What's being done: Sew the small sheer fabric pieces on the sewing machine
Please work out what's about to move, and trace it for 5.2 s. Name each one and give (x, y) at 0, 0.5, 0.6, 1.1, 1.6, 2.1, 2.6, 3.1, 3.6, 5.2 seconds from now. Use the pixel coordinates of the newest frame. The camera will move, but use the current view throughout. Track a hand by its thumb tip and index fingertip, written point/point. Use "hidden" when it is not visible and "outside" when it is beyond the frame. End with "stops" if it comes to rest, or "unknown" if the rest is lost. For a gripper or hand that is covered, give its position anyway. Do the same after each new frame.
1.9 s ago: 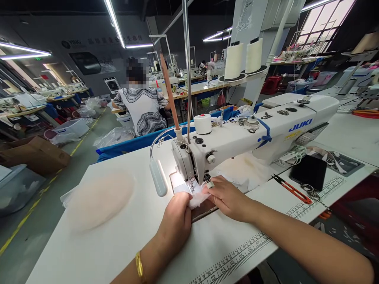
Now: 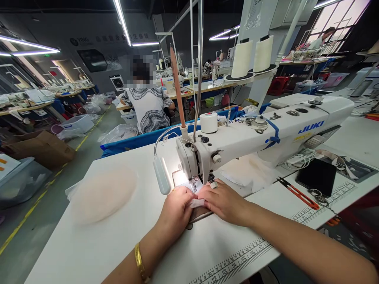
small sheer pale pink fabric piece: (197, 200) (200, 204) (200, 204) (201, 201) (199, 199) (196, 194) (194, 190) (199, 204) (203, 207) (198, 200)
left hand: (192, 200)/(198, 203) (188, 206)/(201, 209) (189, 212)/(203, 217) (186, 209)/(200, 213) (185, 207)/(195, 215) (188, 197)/(194, 204) (191, 197)/(191, 196) (198, 213)/(196, 215) (197, 209)/(201, 215) (189, 202)/(196, 206)
right hand: (203, 202)/(200, 200) (204, 207)/(208, 211) (205, 213)/(210, 214) (206, 206)/(209, 207) (206, 202)/(208, 206) (205, 198)/(205, 198) (205, 195)/(200, 190) (208, 205)/(201, 207) (211, 202)/(213, 210) (210, 200)/(203, 204)

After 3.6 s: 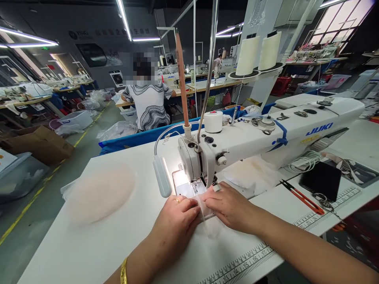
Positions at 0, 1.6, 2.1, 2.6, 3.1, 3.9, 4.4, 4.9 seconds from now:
small sheer pale pink fabric piece: (204, 210) (199, 202) (196, 190) (195, 195) (192, 189) (175, 219) (190, 217) (191, 214)
left hand: (198, 212)/(202, 217) (190, 204)/(197, 208) (189, 195)/(191, 201) (189, 200)/(196, 204) (189, 196)/(189, 191) (163, 206)/(163, 210) (183, 207)/(179, 212) (192, 208)/(187, 199)
right hand: (212, 204)/(214, 212) (212, 202)/(204, 206) (209, 199)/(200, 200) (210, 200)/(201, 202) (209, 196)/(198, 190) (187, 222)/(185, 229) (191, 224)/(196, 214) (200, 206)/(200, 205)

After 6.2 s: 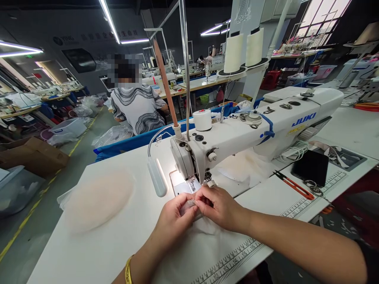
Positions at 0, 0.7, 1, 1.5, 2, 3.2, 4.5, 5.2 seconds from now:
small sheer pale pink fabric piece: (197, 215) (200, 212) (200, 208) (198, 201) (197, 206) (196, 199) (195, 197) (192, 191)
left hand: (198, 206)/(199, 207) (191, 204)/(198, 208) (191, 202)/(198, 206) (189, 197)/(195, 200) (200, 223)/(198, 207) (186, 206)/(199, 209) (185, 203)/(194, 209) (188, 199)/(192, 202)
right hand: (197, 202)/(199, 205) (200, 196)/(200, 199) (203, 196)/(200, 201) (205, 192)/(204, 198) (206, 207)/(199, 206) (205, 203)/(206, 212) (211, 199)/(202, 204) (209, 194)/(197, 190)

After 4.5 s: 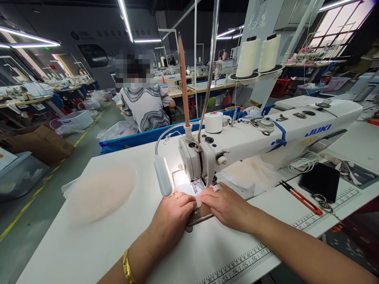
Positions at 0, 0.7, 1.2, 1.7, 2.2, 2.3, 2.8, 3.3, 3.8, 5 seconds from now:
small sheer pale pink fabric piece: (197, 200) (194, 192) (188, 207) (201, 204) (201, 204) (201, 204) (202, 201) (198, 198) (195, 193) (176, 173)
left hand: (187, 204)/(196, 211) (190, 201)/(194, 204) (181, 193)/(185, 193) (193, 209)/(197, 213) (194, 208)/(202, 214) (194, 208)/(202, 213) (194, 210)/(204, 213) (191, 202)/(198, 205) (190, 200)/(197, 201) (182, 171)/(174, 174)
right hand: (213, 202)/(204, 207) (212, 197)/(199, 193) (211, 201)/(204, 205) (212, 206)/(207, 209) (214, 204)/(213, 211) (213, 204)/(213, 211) (215, 202)/(207, 205) (211, 200)/(206, 207) (214, 199)/(211, 204) (211, 198)/(198, 197)

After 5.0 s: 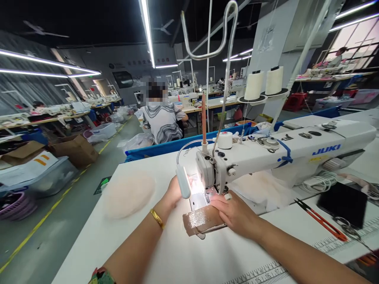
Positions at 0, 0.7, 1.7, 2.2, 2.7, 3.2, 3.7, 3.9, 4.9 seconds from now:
small sheer pale pink fabric piece: (191, 181) (149, 186) (128, 196) hidden hidden hidden hidden hidden hidden
small sheer pale pink fabric piece: hidden hidden hidden (229, 186) (224, 217) (222, 234) (225, 237) (218, 230) (217, 219)
left hand: (196, 179)/(189, 182) (160, 175)/(155, 179) (105, 185)/(101, 180) unknown
right hand: (223, 208)/(211, 205) (219, 206)/(211, 207) (218, 205)/(211, 206) (230, 198)/(228, 196) (237, 261)/(234, 258) (261, 190)/(253, 188) (237, 239)/(223, 230) (227, 226)/(230, 229) (233, 209)/(234, 214)

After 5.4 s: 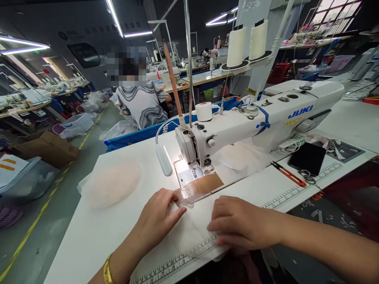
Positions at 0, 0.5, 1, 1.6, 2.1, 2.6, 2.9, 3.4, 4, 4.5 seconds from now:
small sheer pale pink fabric piece: (194, 229) (203, 209) (201, 208) (203, 208) (203, 209) (203, 210) (204, 210) (205, 207) (204, 199) (204, 195)
left hand: (184, 208)/(178, 207) (197, 191)/(190, 193) (197, 186)/(193, 195) (199, 187)/(192, 193) (201, 187)/(194, 192) (203, 186)/(197, 189) (200, 188)/(194, 195) (195, 187)/(200, 191) (193, 189)/(200, 184) (194, 189)/(199, 180)
right hand: (214, 243)/(210, 234) (201, 198)/(202, 189) (195, 187)/(197, 188) (198, 186)/(201, 189) (197, 187)/(201, 191) (197, 188)/(201, 192) (199, 188)/(203, 190) (200, 181)/(201, 184) (206, 180)/(203, 184) (204, 176)/(198, 176)

